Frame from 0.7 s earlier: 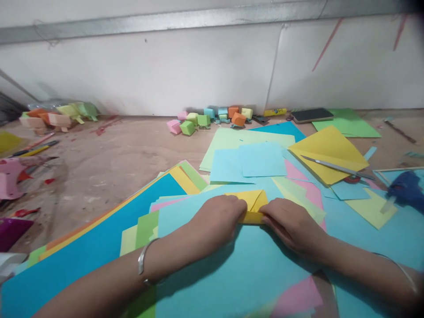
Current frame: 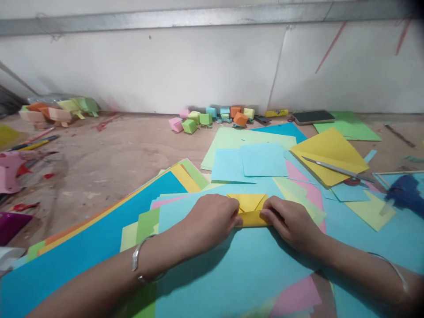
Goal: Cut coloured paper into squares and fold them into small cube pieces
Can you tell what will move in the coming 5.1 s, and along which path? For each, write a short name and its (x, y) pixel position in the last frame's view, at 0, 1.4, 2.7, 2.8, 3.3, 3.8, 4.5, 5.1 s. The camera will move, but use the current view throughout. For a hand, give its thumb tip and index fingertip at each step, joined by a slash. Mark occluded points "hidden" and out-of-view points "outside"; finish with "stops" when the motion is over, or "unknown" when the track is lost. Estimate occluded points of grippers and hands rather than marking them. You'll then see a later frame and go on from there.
folded yellow paper: (250, 210) (251, 213) (240, 193) (232, 190) (254, 206) (258, 222) (262, 213) (266, 213)
left hand: (236, 218)/(228, 224) (238, 213)/(237, 204) (272, 203)/(267, 192) (254, 198)/(257, 191) (257, 220)/(262, 217) (265, 210)/(268, 221) (271, 215)/(257, 220) (265, 212)/(262, 218)
right hand: (263, 209)/(267, 217) (264, 206)/(262, 188) (263, 221)/(257, 215) (251, 226)/(245, 218) (280, 199)/(268, 207) (277, 201)/(282, 218) (281, 208)/(287, 225) (276, 206)/(288, 220)

